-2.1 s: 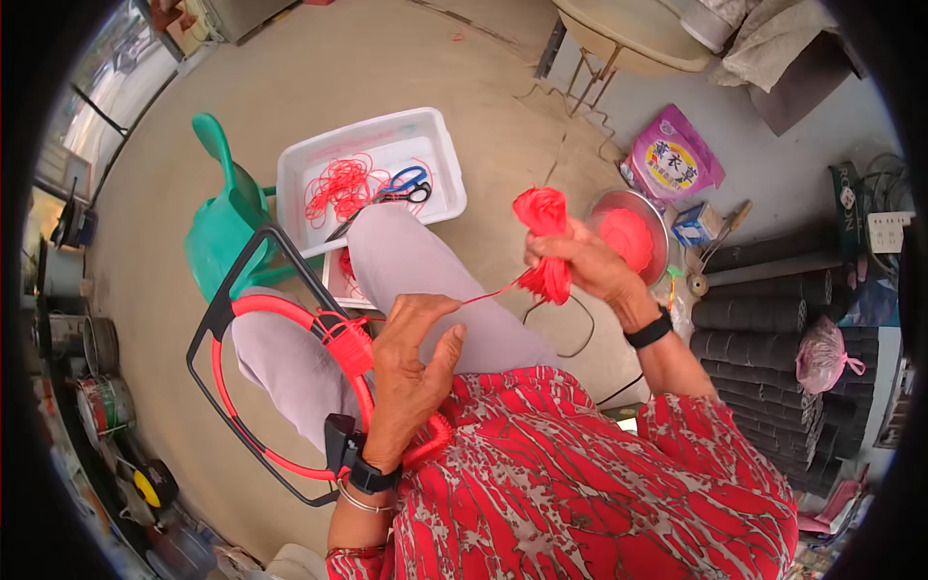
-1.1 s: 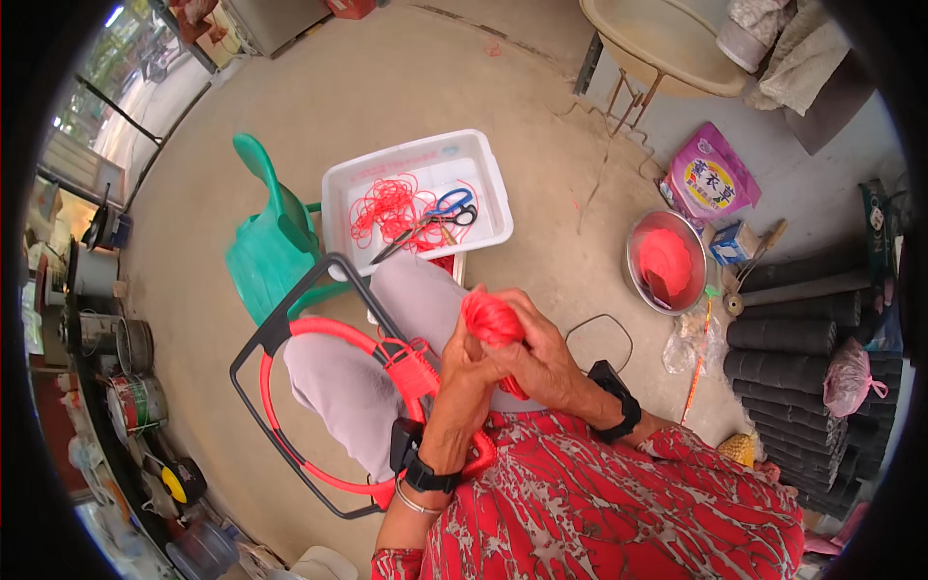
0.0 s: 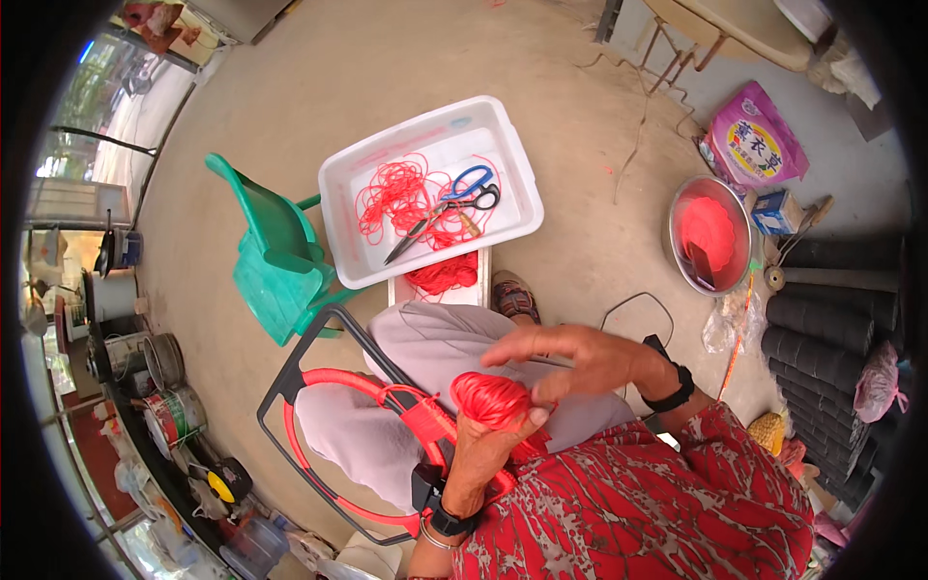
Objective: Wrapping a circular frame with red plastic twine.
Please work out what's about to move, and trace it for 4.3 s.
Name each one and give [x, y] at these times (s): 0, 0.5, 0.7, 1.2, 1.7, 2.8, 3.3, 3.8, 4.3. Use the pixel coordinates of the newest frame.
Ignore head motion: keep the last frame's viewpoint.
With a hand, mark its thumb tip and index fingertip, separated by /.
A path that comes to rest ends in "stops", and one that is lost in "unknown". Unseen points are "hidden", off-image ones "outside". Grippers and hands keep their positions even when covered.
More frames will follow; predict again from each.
large hank of red plastic twine: [493, 405] [499, 411] [500, 412] [502, 416] [500, 420] [502, 420] [488, 422] [479, 424] [476, 420]
small loose bundle of red twine: [394, 193] [394, 193] [394, 193] [394, 193] [387, 191] [419, 89] [425, 107] [445, 143] [443, 156]
left hand: [549, 409]/[535, 398] [548, 415]/[530, 423] [548, 412]/[530, 421] [551, 416]/[536, 419] [545, 417]/[530, 418] [545, 420]/[535, 418] [540, 423]/[522, 418] stops
right hand: [531, 394]/[497, 365] [499, 246]/[493, 247] [474, 213]/[468, 210] [440, 217]/[432, 212] [415, 199]/[404, 194] [440, 72]/[433, 73] [440, 92]/[434, 91] [449, 131]/[447, 130] [448, 140]/[449, 141]

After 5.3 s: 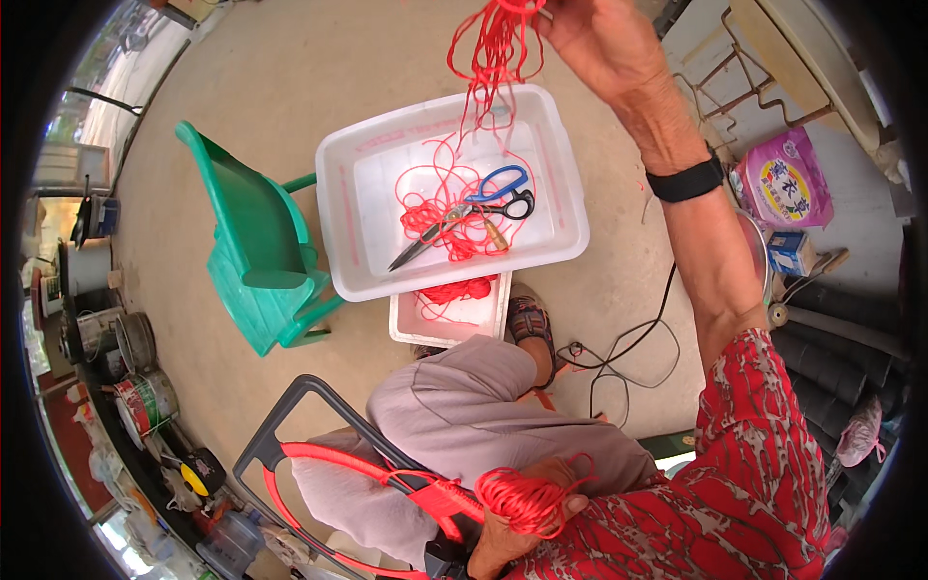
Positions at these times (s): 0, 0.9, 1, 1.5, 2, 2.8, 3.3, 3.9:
large hank of red plastic twine: [522, 500] [522, 497] [515, 495] [517, 489] [521, 496] [524, 490] [540, 466] [566, 467]
small loose bundle of red twine: [499, 32] [500, 58] [497, 75] [518, 67] [468, 128] [474, 148] stops
left hand: [582, 501]/[566, 501] [589, 501]/[570, 498] [586, 497]/[570, 493] [583, 493]/[568, 488] [587, 498]/[570, 496] [588, 498]/[570, 495] [590, 462]/[577, 427] [614, 466]/[603, 456]
right hand: outside [533, 46]/[512, 50] [536, 72]/[511, 72] [566, 59]/[533, 58] [491, 110]/[491, 96] [486, 221]/[490, 225] [623, 451]/[616, 446] [643, 517]/[622, 514]

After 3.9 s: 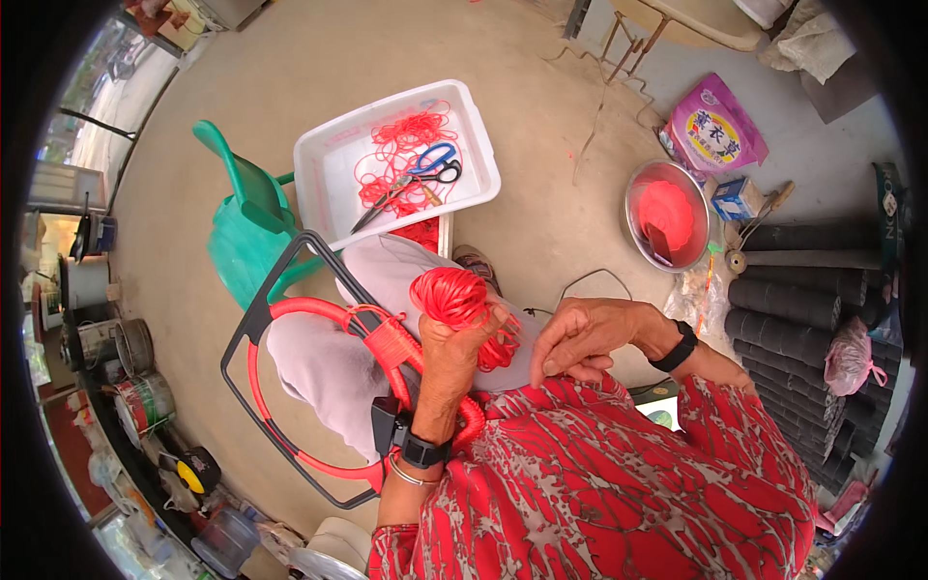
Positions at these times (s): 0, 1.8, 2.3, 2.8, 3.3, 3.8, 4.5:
large hank of red plastic twine: [461, 310] [486, 315] [528, 337] [474, 315] [470, 324] [476, 318] [538, 351]
left hand: [503, 309]/[494, 303] [520, 328]/[522, 318] [534, 355]/[531, 344] [499, 317]/[498, 314] [492, 323]/[493, 313] [483, 321]/[498, 310] [548, 367]/[527, 363]
right hand: [549, 366]/[535, 376] [517, 351]/[463, 258] [551, 356]/[524, 317] [535, 337]/[538, 338] [568, 292]/[572, 315] [559, 265]/[543, 268] [522, 332]/[514, 334]

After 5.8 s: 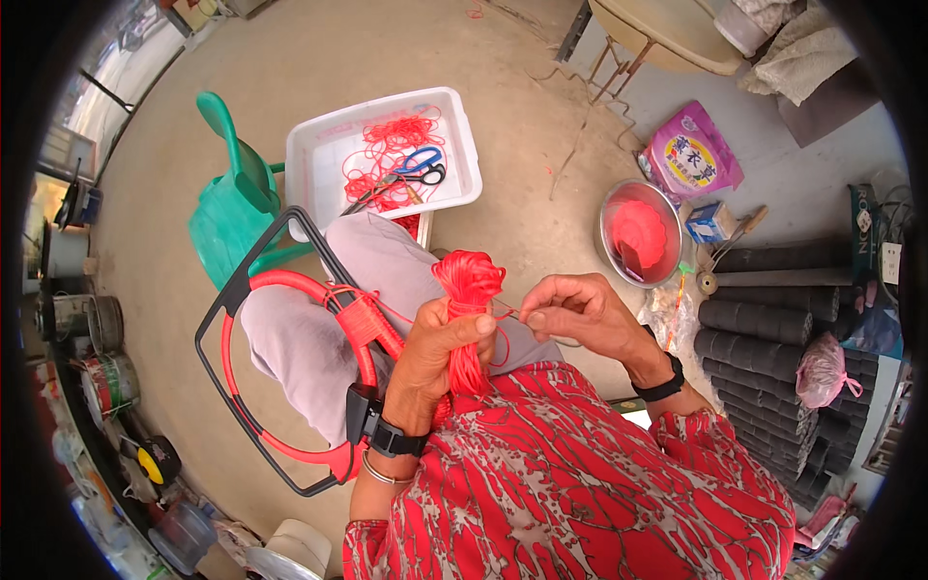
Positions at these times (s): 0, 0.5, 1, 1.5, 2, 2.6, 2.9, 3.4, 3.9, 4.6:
large hank of red plastic twine: [468, 309] [469, 309] [469, 305] [525, 336] [515, 344] [535, 323] [531, 324] [533, 321] [530, 325] [521, 315]
left hand: [480, 305]/[486, 311] [481, 307]/[491, 310] [490, 312]/[489, 308] [518, 345]/[518, 322] [522, 356]/[523, 335] [525, 321]/[519, 330] [521, 312]/[515, 322] [529, 324]/[529, 318] [533, 327]/[523, 329] [528, 328]/[519, 324]
right hand: [529, 319]/[525, 318] [531, 328]/[532, 318] [520, 286]/[519, 301] [522, 294]/[520, 304] [527, 316]/[537, 318] [517, 293]/[530, 300] [520, 312]/[522, 310] [532, 301]/[527, 298] [529, 300]/[531, 300] [529, 288]/[528, 290]

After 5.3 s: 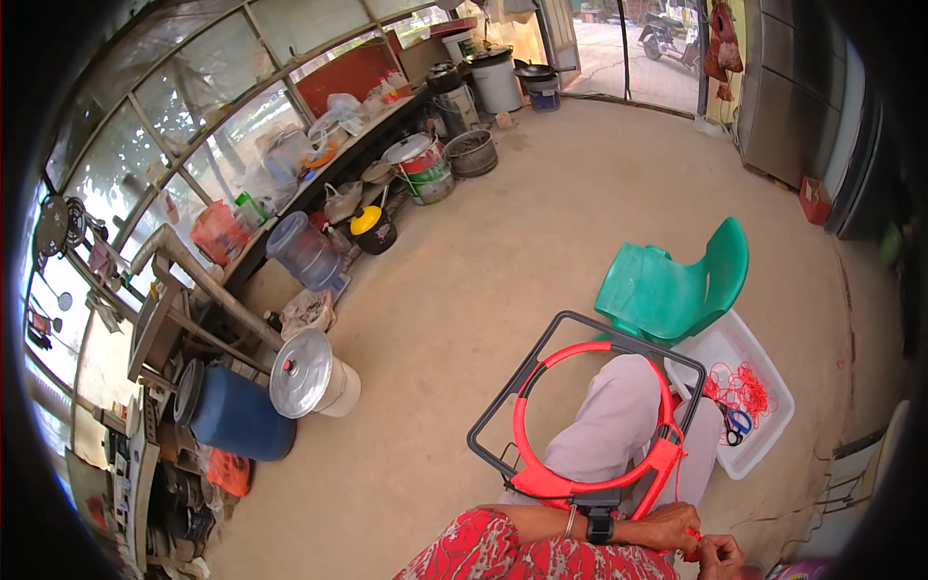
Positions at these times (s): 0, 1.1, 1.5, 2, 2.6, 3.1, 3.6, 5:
large hank of red plastic twine: [692, 536] [693, 536] [700, 520] [706, 511] [705, 512] [692, 521] [700, 516] [717, 527]
left hand: [690, 547]/[678, 543] [694, 541]/[679, 544] [705, 519]/[691, 520] [712, 501]/[701, 513] [716, 497]/[703, 512] [699, 510]/[707, 507] [703, 517]/[710, 503] [690, 533]/[708, 523]
right hand: [706, 542]/[703, 540] [709, 536]/[710, 530] [705, 535]/[715, 524] [701, 533]/[717, 523] [694, 537]/[710, 524] [700, 531]/[709, 526] [701, 541]/[712, 533] [722, 547]/[736, 539]

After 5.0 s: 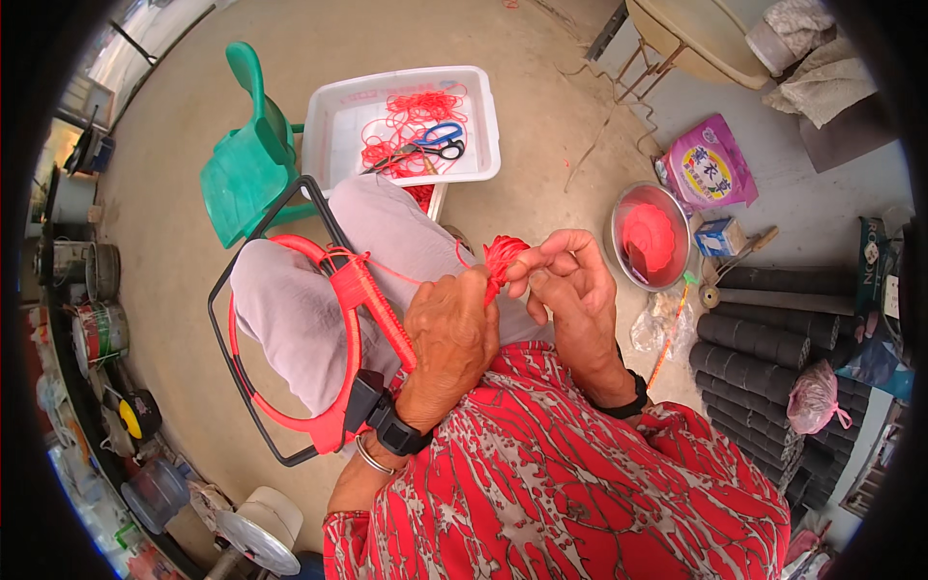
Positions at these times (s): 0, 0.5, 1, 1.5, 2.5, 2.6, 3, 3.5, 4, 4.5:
large hank of red plastic twine: [502, 265] [488, 279] [491, 282] [467, 279] [470, 272] [470, 272] [481, 272] [466, 277] [491, 313] [499, 337]
left hand: [488, 299]/[487, 275] [491, 283]/[474, 266] [484, 277]/[479, 254] [446, 267]/[474, 252] [470, 280]/[463, 245] [471, 280]/[463, 246] [490, 289]/[477, 247] [439, 262]/[461, 250] [496, 303]/[498, 269] [491, 328]/[510, 313]
right hand: [538, 276]/[545, 248] [527, 298]/[528, 280] [531, 291]/[526, 274] [545, 275]/[549, 259] [519, 285]/[520, 270] [518, 284]/[521, 265] [498, 286]/[501, 271] [524, 256]/[520, 253] [532, 196]/[526, 205] [628, 116]/[626, 127]

